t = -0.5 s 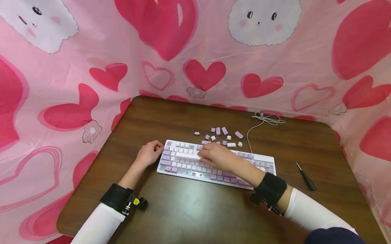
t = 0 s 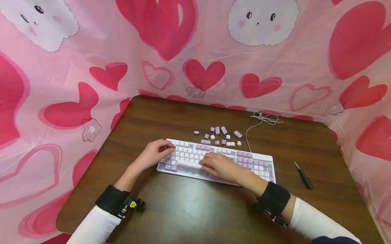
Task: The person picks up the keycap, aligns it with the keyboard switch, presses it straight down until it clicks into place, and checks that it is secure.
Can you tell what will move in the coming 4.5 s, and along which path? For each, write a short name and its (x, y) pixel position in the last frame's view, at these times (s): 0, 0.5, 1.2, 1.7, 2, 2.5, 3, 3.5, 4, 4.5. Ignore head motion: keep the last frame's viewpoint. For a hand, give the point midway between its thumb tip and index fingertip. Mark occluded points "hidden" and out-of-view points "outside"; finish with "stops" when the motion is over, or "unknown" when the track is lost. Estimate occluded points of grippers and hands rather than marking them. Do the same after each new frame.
long white spacebar keycap: (190, 165) (192, 167) (193, 169) (192, 170) (192, 171) (191, 171) (191, 170) (190, 170) (190, 171) (193, 172)
left hand: (173, 150) (183, 167) (184, 171) (183, 172) (183, 173) (183, 174) (183, 173) (182, 174) (183, 170) (166, 141)
right hand: (200, 169) (201, 171) (203, 174) stops

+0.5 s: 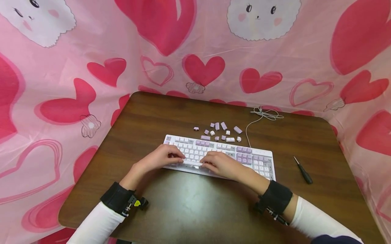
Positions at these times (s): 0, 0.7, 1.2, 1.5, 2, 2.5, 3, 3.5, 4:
left hand: (183, 162) (184, 167) (183, 168) (183, 169) (183, 169) (183, 169) (182, 170) (183, 166) (166, 137)

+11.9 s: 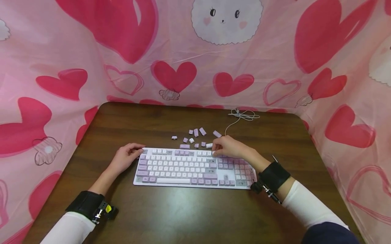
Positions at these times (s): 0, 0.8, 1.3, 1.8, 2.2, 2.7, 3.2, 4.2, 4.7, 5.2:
wide white keycap: (210, 145) (210, 145) (210, 145) (210, 145) (210, 145) (210, 146) (215, 147) (238, 167) (241, 180) (241, 182)
right hand: (214, 155) (213, 154) (213, 154) (212, 155) (213, 151) (210, 147) (215, 150) (239, 169) (242, 183) (242, 185)

